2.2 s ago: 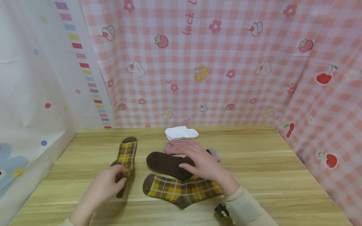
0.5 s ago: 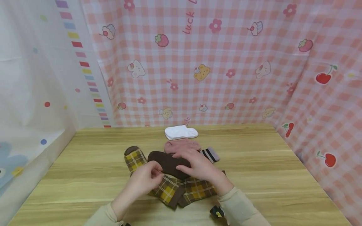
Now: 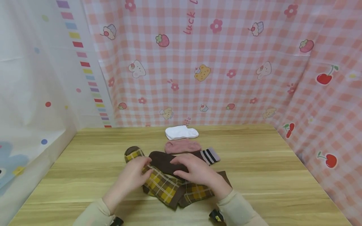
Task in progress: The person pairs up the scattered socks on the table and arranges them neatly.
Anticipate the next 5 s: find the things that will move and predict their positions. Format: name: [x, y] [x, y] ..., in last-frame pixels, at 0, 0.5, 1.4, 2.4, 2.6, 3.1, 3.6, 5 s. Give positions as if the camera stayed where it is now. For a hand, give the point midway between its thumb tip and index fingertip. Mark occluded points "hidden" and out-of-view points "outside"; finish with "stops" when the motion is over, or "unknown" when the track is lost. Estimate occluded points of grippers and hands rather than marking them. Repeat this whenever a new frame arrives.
left hand: [153, 164] [146, 156] [136, 147] [134, 144] [134, 145] stops
right hand: [173, 165] [171, 170] [172, 178] [175, 180] [175, 181] [175, 184] [176, 183] [178, 186]

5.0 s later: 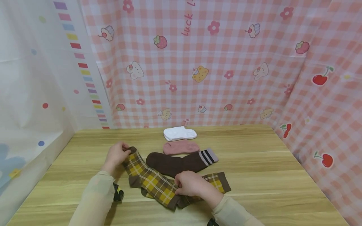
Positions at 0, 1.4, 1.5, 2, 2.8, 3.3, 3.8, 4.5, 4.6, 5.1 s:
yellow and brown plaid sock: [147, 176] [145, 177] [144, 177] [144, 176] [148, 172] [156, 166] [167, 167] [176, 172] [178, 174] [183, 182]
left hand: [131, 148] [126, 147] [126, 147] [122, 146] [120, 145] [124, 144] [132, 143] [142, 149] [144, 150] [149, 159]
right hand: [176, 187] [174, 181] [174, 180] [175, 175] [181, 163] [191, 154] [201, 150] [212, 151] [213, 152] [217, 157]

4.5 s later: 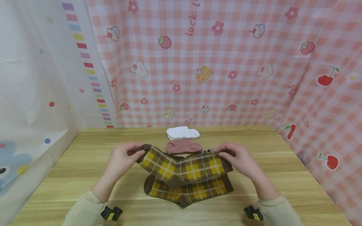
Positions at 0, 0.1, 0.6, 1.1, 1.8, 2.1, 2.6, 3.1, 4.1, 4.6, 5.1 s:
yellow and brown plaid sock: [179, 171] [180, 173] [186, 181] [187, 186] [186, 188] stops
left hand: [146, 148] [147, 149] [152, 158] [155, 165] [155, 170] [154, 172] [153, 175] [152, 175] [151, 177] [152, 177] [150, 174]
right hand: [215, 151] [216, 152] [220, 157] [219, 160] [217, 161] [217, 162] [217, 162] [217, 163] [218, 168] stops

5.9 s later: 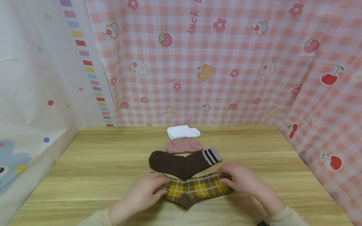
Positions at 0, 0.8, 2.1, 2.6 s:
left hand: [168, 182] [179, 198] [178, 208] [171, 189]
right hand: [216, 174] [206, 192] [208, 197] [213, 185]

